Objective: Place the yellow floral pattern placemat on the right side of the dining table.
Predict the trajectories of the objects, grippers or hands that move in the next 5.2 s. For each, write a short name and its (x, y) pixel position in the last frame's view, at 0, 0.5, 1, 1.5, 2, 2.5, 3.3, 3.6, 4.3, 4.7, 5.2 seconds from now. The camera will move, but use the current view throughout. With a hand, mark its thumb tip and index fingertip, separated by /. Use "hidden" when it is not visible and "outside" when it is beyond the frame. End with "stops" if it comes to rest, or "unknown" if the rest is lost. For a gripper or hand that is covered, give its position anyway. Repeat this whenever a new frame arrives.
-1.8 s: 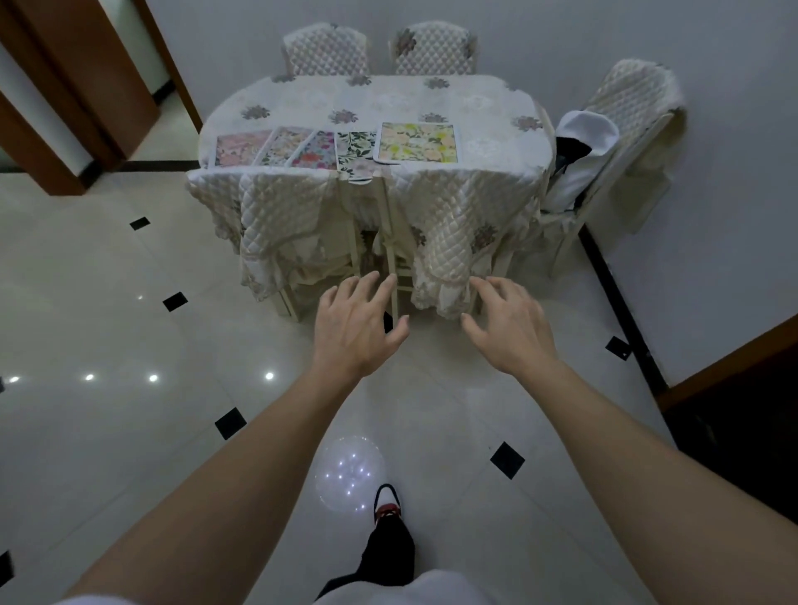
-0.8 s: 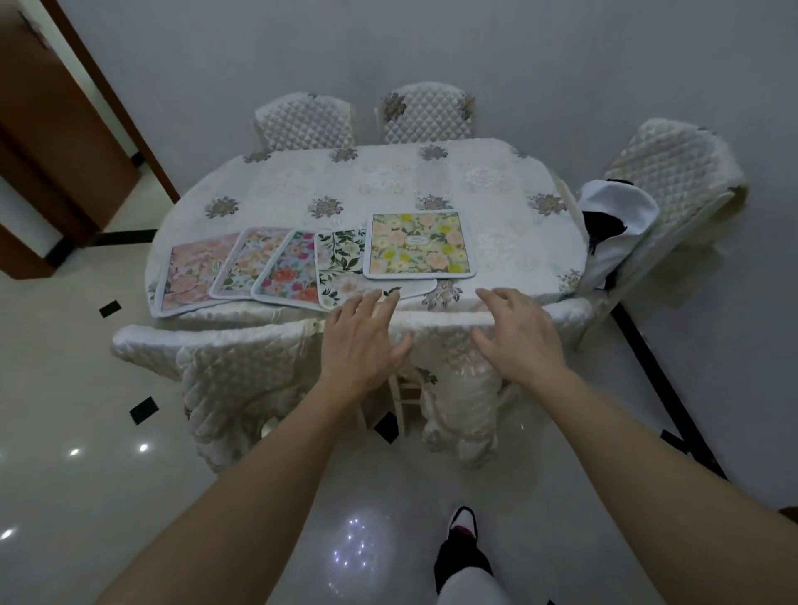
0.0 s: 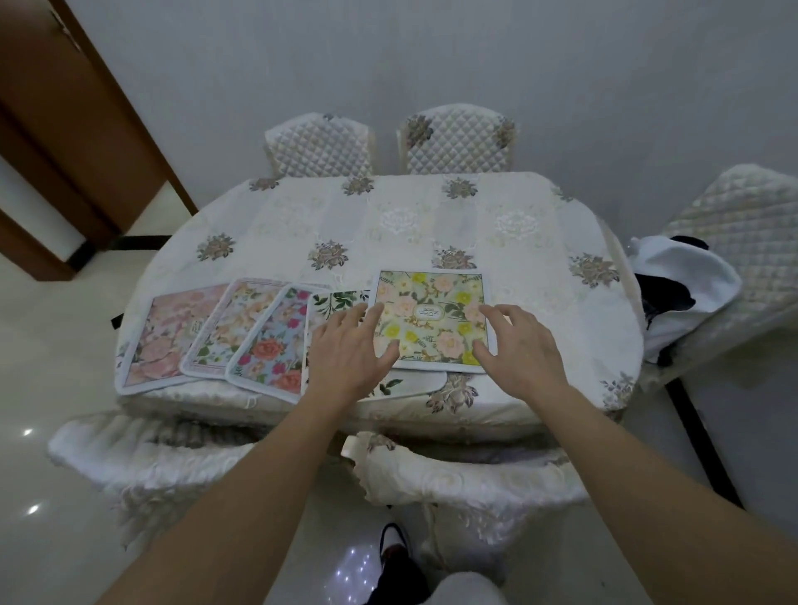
yellow floral placemat: (429, 317) (429, 317) (429, 317) (429, 313) (432, 309) (429, 278) (608, 319) (750, 388) outside outside (707, 233)
left hand: (395, 340)/(377, 303) (381, 297)/(366, 278) (377, 305)/(363, 304) (381, 305)/(372, 308) (379, 296)/(375, 307) (367, 271)/(363, 283) (529, 272)/(517, 288) (658, 309)/(637, 325) outside (777, 275)/(757, 289) (634, 219)/(626, 236)
right hand: (477, 340)/(485, 309) (466, 313)/(476, 290) (486, 312)/(498, 304) (484, 312)/(495, 312) (487, 299)/(490, 312) (495, 263)/(495, 276) (738, 342)/(724, 353) outside outside outside (783, 223)/(768, 236)

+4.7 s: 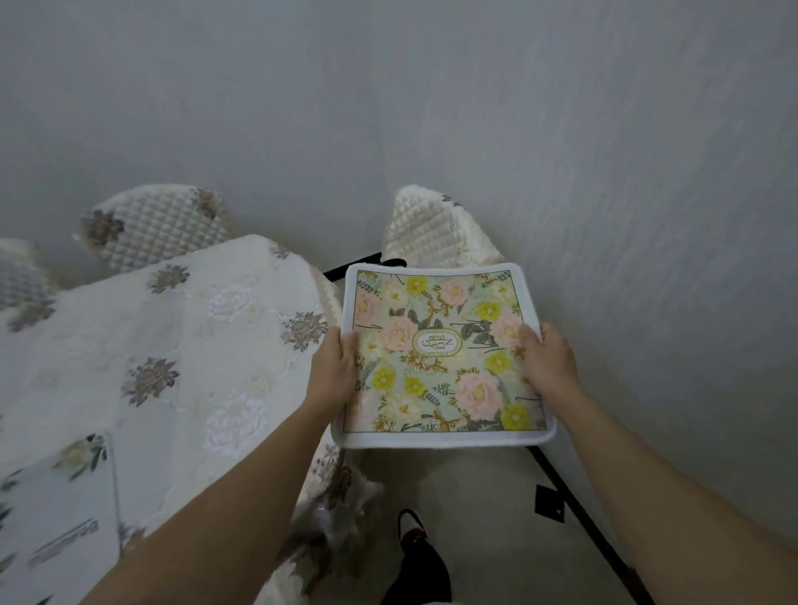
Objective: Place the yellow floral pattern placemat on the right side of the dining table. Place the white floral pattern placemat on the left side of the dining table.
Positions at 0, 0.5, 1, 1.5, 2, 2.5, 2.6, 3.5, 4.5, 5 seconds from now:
yellow floral placemat: (438, 347) (336, 290) (293, 293) (272, 316) (266, 328) stops
left hand: (351, 332)/(352, 345) (263, 294)/(266, 313) (229, 302)/(232, 318) (212, 323)/(216, 335) (207, 337)/(208, 349) (211, 353)/(197, 349) (225, 336)/(214, 326) (245, 322)/(228, 310) (257, 220)/(233, 206) (170, 329)/(123, 329)
right hand: (527, 325)/(521, 336) (393, 255)/(393, 268) (341, 258)/(344, 268) (316, 284)/(321, 293) (313, 299)/(319, 307) (316, 298)/(328, 296) (303, 302)/(310, 296) (290, 308)/(300, 285) (279, 217)/(276, 205) (185, 313)/(161, 296)

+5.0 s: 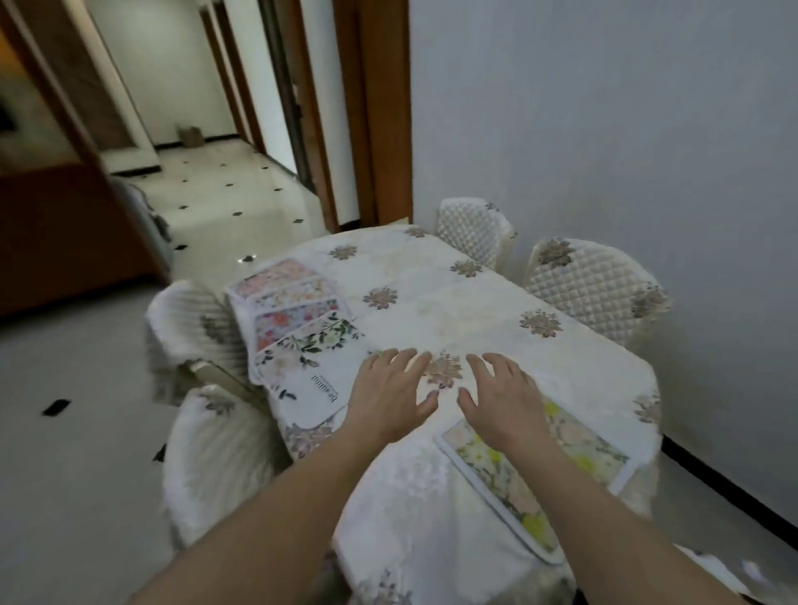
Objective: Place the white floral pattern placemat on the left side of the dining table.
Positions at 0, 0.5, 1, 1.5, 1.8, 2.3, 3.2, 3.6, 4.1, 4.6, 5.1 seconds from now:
white floral placemat with green leaves: (312, 365) (312, 365) (312, 365) (312, 365) (312, 365) (312, 365) (312, 365) (320, 367) (319, 367) (322, 315) (310, 283)
left hand: (435, 391)/(425, 355) (144, 481)/(123, 445) outside outside (6, 372)/(2, 351) (187, 296)/(196, 280) (297, 328)/(303, 318) (301, 334)/(300, 326) (304, 327)/(298, 329) (304, 274)/(302, 282) (292, 243)/(281, 250)
right hand: (462, 390)/(472, 360) (204, 451)/(208, 415) (24, 468)/(34, 433) (7, 416)/(21, 392) (66, 369)/(80, 354) (219, 302)/(236, 291) (335, 374)/(356, 378) (342, 385)/(361, 393) (349, 375)/(349, 387) (354, 317)/(363, 325) (349, 279)/(369, 293)

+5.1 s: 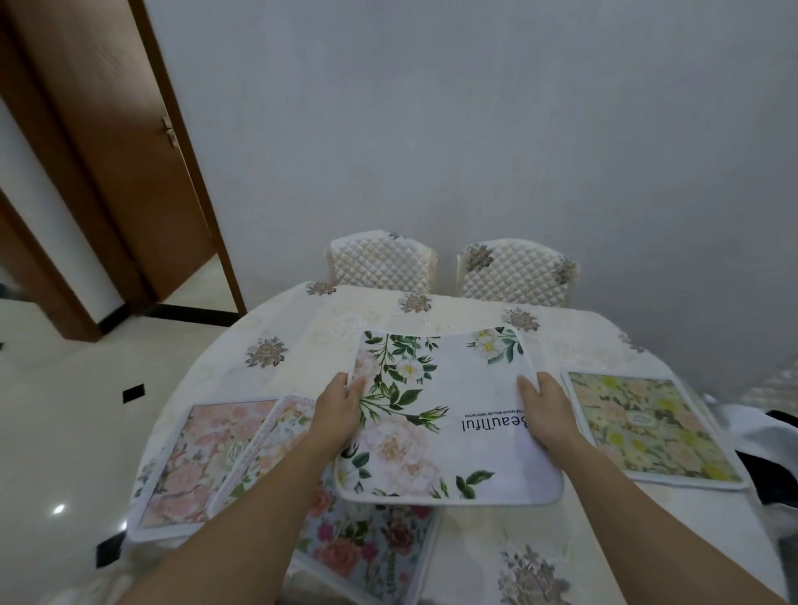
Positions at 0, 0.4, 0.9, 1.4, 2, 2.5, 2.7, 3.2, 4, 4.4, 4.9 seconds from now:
white floral placemat with green leaves: (443, 414) (382, 439) (117, 557) outside outside outside outside (36, 302) (173, 240) (240, 219) (299, 210)
left hand: (360, 377)/(357, 397) (288, 419)/(288, 440) outside outside outside outside outside outside (145, 217)/(144, 225) (220, 197)/(218, 203) (288, 188)/(287, 195)
right hand: (522, 376)/(528, 379) (456, 391)/(455, 397) (204, 446)/(212, 444) outside outside outside outside (91, 279)/(97, 289) (204, 233)/(207, 241) (268, 216)/(268, 223) (319, 207)/(321, 215)

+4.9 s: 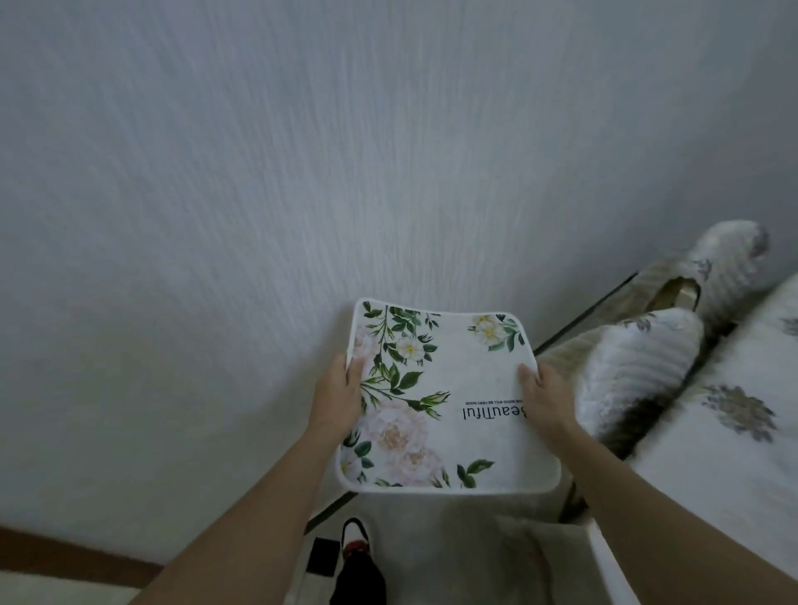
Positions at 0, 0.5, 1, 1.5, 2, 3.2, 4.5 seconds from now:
white floral placemat with green leaves: (443, 397) (504, 305) (565, 272) (643, 233) (691, 219) outside outside
left hand: (359, 360)/(361, 375) (457, 262)/(455, 275) (530, 229)/(524, 242) (604, 200)/(597, 211) (649, 188)/(641, 201) outside outside
right hand: (523, 366)/(519, 376) (592, 309)/(587, 323) (651, 288)/(645, 302) (721, 247)/(714, 259) (768, 236)/(759, 248) outside outside

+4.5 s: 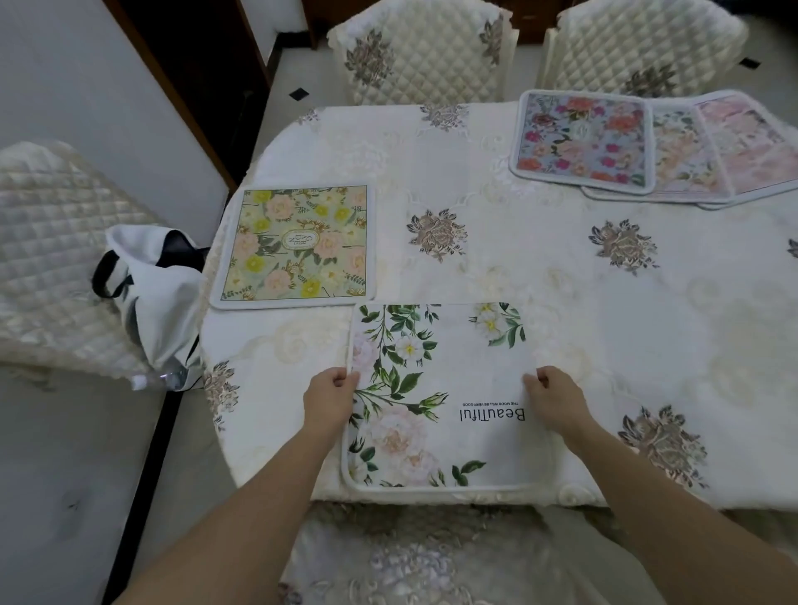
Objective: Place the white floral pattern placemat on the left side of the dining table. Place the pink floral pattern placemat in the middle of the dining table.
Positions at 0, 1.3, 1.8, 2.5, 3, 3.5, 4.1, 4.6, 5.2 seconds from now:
left hand: (355, 374)/(352, 397) (347, 377)/(339, 381) (380, 374)/(370, 349) (396, 388)/(375, 346) (480, 365)/(461, 306) (708, 434)/(701, 354) outside outside outside
right hand: (529, 376)/(533, 393) (525, 384)/(536, 406) (494, 368)/(507, 358) (466, 388)/(487, 346) (532, 367)/(538, 328) outside outside unknown

